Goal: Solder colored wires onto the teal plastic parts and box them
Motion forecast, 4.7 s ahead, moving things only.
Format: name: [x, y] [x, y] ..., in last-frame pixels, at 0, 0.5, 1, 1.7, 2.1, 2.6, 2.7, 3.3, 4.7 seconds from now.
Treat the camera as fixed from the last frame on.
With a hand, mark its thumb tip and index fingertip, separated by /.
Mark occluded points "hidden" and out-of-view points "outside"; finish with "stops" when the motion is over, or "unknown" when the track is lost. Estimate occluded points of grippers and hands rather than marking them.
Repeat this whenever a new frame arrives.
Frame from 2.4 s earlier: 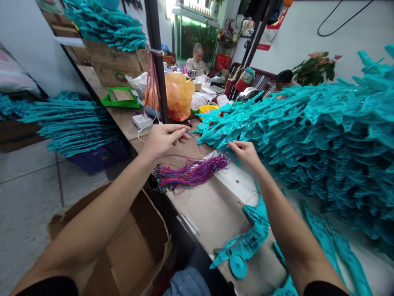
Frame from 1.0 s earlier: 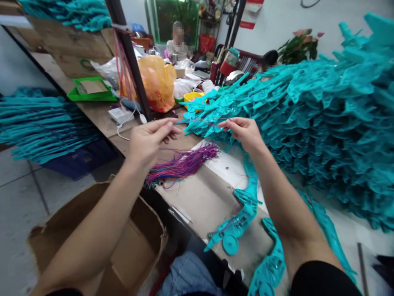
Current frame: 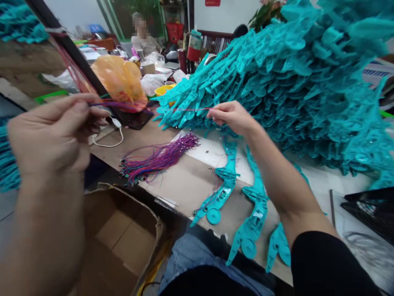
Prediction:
red and blue wire pair: [157, 108] [258, 201] [246, 199] [241, 211] [239, 218] stops
red and blue wire pair: hidden hidden hidden [147, 137] [152, 114] [147, 111] [151, 104] [149, 107] [149, 108]
left hand: [96, 105]/[91, 97] [245, 242]/[244, 243] [251, 263]/[249, 237] [131, 135]/[127, 138] [131, 96]/[125, 100] [121, 98]/[116, 101] [125, 100]/[119, 102] [127, 96]/[120, 99] [130, 108]/[124, 110]
right hand: [205, 112]/[206, 117] [265, 161]/[261, 162] [260, 162]/[253, 163] [194, 140]/[192, 142] [168, 131]/[169, 132] [164, 117]/[171, 124] [164, 115]/[172, 123] [165, 101]/[171, 108] [163, 110]/[170, 115]

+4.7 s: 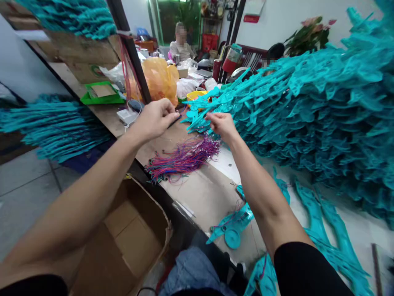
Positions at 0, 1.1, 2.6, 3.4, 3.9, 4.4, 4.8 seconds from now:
red and blue wire pair: [192, 114] [212, 125] [216, 131] [216, 129] [235, 123] [383, 247] [365, 275]
left hand: [179, 113]/[174, 115] [196, 118]/[189, 118] [215, 134]/[211, 138] [212, 130]/[212, 131] [198, 118]/[201, 120] [352, 283]/[326, 277] outside
right hand: [202, 117]/[205, 122] [219, 126]/[220, 127] [217, 128]/[216, 131] [221, 129]/[219, 130] [258, 129]/[253, 129] outside/[391, 236] [338, 207]/[333, 205]

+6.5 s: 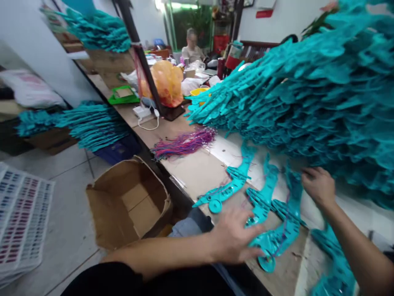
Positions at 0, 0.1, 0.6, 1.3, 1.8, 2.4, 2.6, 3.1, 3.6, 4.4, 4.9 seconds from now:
bundle of red and blue wires: [185, 144] [185, 144] [185, 144] [179, 137] [181, 135] [177, 137] stops
red and blue wire pair: hidden hidden hidden hidden hidden hidden [164, 123] [153, 104] [149, 88] [154, 113] [153, 106]
left hand: [260, 250]/[261, 222] [214, 188]/[217, 179] [173, 138]/[174, 136] [167, 153]/[170, 143] [162, 145]/[168, 137] [162, 136]/[164, 135] [163, 141]/[163, 141] [151, 115]/[151, 117] [159, 96]/[158, 99] [154, 127]/[157, 123] [164, 138]/[166, 138]
right hand: [303, 171]/[296, 159] [301, 167]/[296, 154] [206, 145]/[203, 140] [208, 143]/[205, 126] [211, 133]/[207, 131] [202, 128]/[198, 129] [192, 127]/[188, 127] [200, 130]/[200, 133] [182, 121]/[180, 115] [180, 134]/[179, 136] [187, 135]/[184, 133]

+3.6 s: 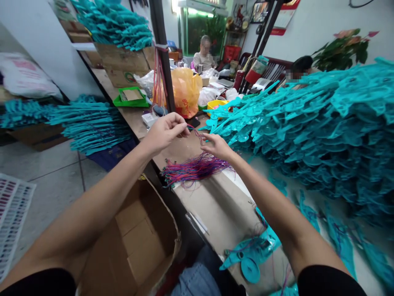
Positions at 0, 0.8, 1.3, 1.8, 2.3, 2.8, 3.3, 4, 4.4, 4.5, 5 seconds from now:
bundle of red and blue wires: [197, 169] [197, 169] [197, 169] [203, 167] [209, 173] stops
red and blue wire pair: [196, 132] [179, 145] [196, 151] stops
red and blue wire pair: hidden hidden hidden hidden [204, 160] [195, 155] [188, 160] [181, 162] [189, 161] [189, 157] [196, 160]
left hand: [188, 124]/[185, 127] [165, 147]/[169, 141] [181, 168]/[182, 166] [196, 179]/[189, 179] [188, 162]/[186, 166] [191, 145]/[187, 147] [186, 150]/[184, 151] [176, 152]/[177, 153] [186, 150]/[186, 151] [184, 147]/[185, 148] [194, 151]/[194, 153]
right hand: [202, 146]/[200, 138] [196, 157]/[194, 160] [208, 165]/[203, 161] [220, 164]/[214, 163] [232, 167]/[227, 166] [207, 166]/[199, 154] [200, 186]/[197, 187] [213, 180]/[210, 178] [181, 188]/[182, 185] [184, 192]/[185, 192] [201, 198]/[192, 194]

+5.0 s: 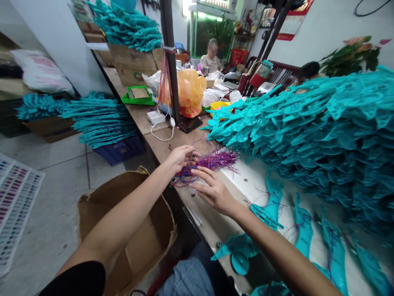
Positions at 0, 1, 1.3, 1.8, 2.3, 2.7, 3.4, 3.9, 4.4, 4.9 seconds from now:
red and blue wire pair: [196, 156] [192, 161] [186, 166] [188, 148] [209, 154] [235, 134] [211, 148] [222, 142] [227, 139] [231, 152]
left hand: [194, 147]/[194, 149] [194, 153]/[191, 154] [186, 164]/[189, 158] [170, 150]/[178, 144] [172, 153]/[178, 148] [244, 147]/[245, 144] [224, 145]/[229, 127] [210, 152]/[209, 152] [220, 140]/[214, 139] [235, 159]/[226, 161]
right hand: [197, 190]/[189, 186] [187, 191]/[179, 188] [189, 179]/[185, 175] [199, 157]/[194, 155] [292, 135]/[281, 131] [239, 124]/[229, 125] [222, 152]/[218, 147] [237, 138]/[235, 144] [241, 142]/[240, 142] [244, 147]/[244, 148]

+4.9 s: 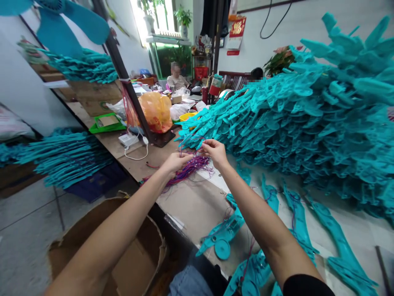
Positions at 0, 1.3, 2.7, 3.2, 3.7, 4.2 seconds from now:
red and blue wire pair: [192, 150] [199, 162] [210, 156] [334, 260] outside hidden
left hand: [196, 154]/[190, 158] [191, 171]/[189, 173] [182, 156]/[182, 157] outside outside [163, 188]/[159, 186]
right hand: [201, 142]/[203, 144] [210, 153]/[209, 155] [237, 159]/[234, 159] [349, 227]/[339, 225] unknown

